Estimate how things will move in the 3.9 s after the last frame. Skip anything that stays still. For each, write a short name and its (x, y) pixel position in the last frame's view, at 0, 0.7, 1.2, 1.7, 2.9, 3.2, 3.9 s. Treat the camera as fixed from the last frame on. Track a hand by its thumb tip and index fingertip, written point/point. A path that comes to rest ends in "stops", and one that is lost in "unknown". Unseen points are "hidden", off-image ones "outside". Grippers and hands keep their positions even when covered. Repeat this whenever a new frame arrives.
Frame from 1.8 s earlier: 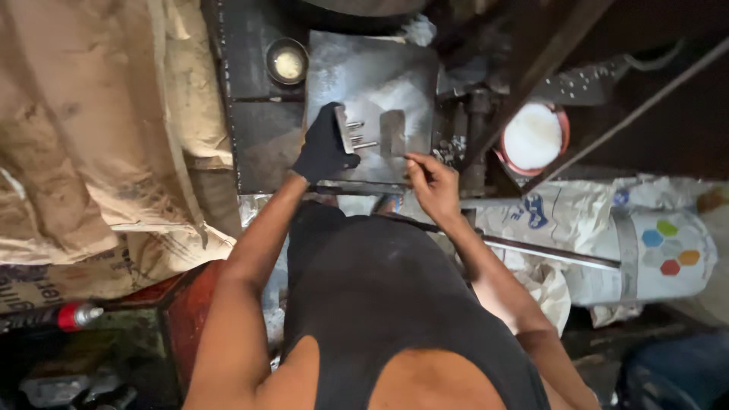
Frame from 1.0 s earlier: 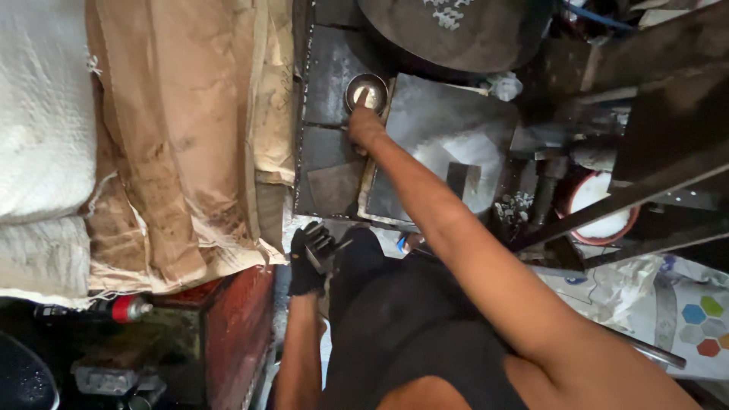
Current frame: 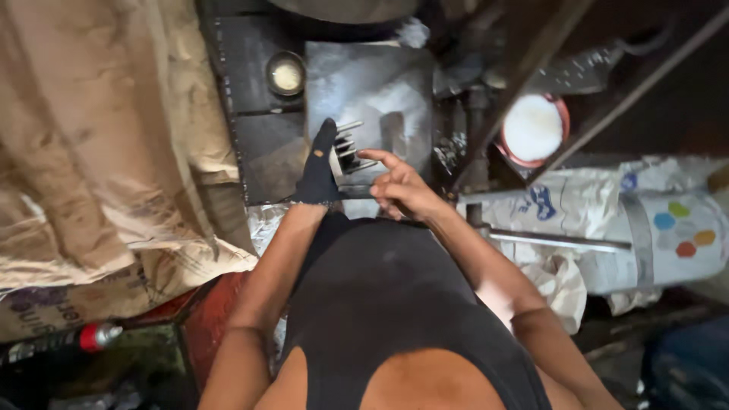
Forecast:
metal mold plate with pins: (342, 151) (359, 160) (348, 160) (348, 143) (360, 130) (357, 130) (364, 123)
rectangular steel mold block: (392, 133) (392, 133) (392, 133) (392, 133) (378, 137) (374, 139) (372, 126)
left hand: (326, 127)/(343, 134) (356, 144)/(369, 148) (346, 152)/(354, 147) (370, 158)/(355, 120) (376, 175)/(355, 115) (375, 153)/(352, 128) (348, 161)/(340, 142)
right hand: (371, 189)/(360, 152) (402, 204)/(387, 169) (393, 199)/(376, 164) (404, 196)/(386, 173) (397, 159)/(395, 105) (387, 118)/(357, 98) (401, 153)/(385, 125)

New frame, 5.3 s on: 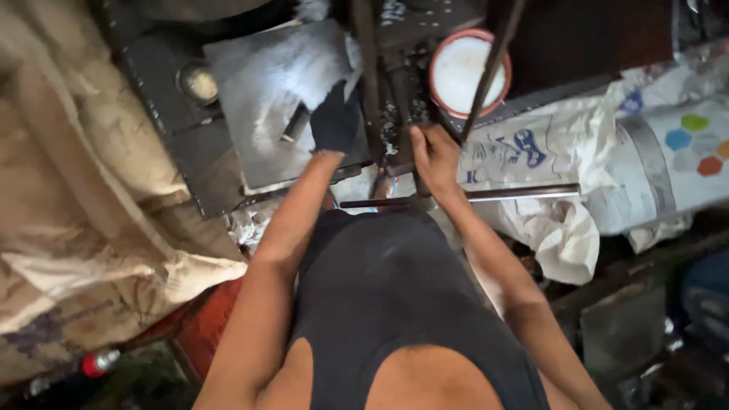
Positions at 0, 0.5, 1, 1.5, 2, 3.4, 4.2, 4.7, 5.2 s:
metal mold plate with pins: (293, 120) (293, 120) (291, 109) (347, 55) (375, 54) hidden hidden hidden hidden
rectangular steel mold block: (298, 123) (298, 123) (297, 112) (352, 58) (379, 56) hidden hidden hidden hidden
steel mold half with holes: hidden (311, 140) (288, 121) (345, 67) (371, 53) hidden hidden hidden hidden
long steel vise handle: (467, 197) (467, 197) (467, 197) (467, 197) (467, 197) (438, 197) (433, 195) (458, 187) (435, 191)
left hand: (353, 95)/(344, 79) (262, 152)/(245, 138) (291, 142)/(261, 112) (339, 91)/(321, 51) (363, 69)/(349, 47) (330, 207)/(334, 201) (323, 234)/(314, 231) (377, 142)/(372, 127) (391, 100)/(396, 103)
right hand: (411, 129)/(413, 134) (302, 139)/(323, 112) (308, 137)/(309, 125) (425, 119)/(427, 118) (423, 117)/(428, 135) (458, 178)/(434, 178) (548, 149)/(532, 164) (585, 110)/(570, 112) unknown

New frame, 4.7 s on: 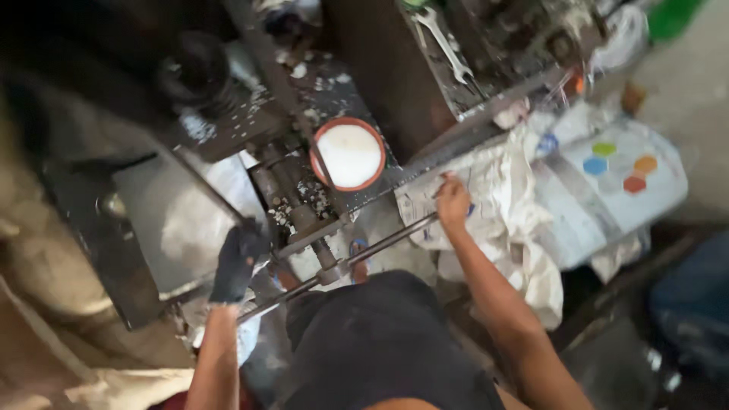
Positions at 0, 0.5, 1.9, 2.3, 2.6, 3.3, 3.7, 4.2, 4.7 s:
long steel vise handle: (342, 266) (323, 274) (323, 274) (323, 274) (323, 274) (329, 274) (343, 267) (350, 269) (340, 268)
left hand: (260, 238)/(257, 224) (253, 202)/(261, 204) (251, 202)/(261, 203) (257, 205)/(266, 206) (253, 205)/(261, 206) (267, 320)/(252, 319) (264, 310)/(258, 309) (279, 299)/(275, 297) (239, 268)/(246, 257)

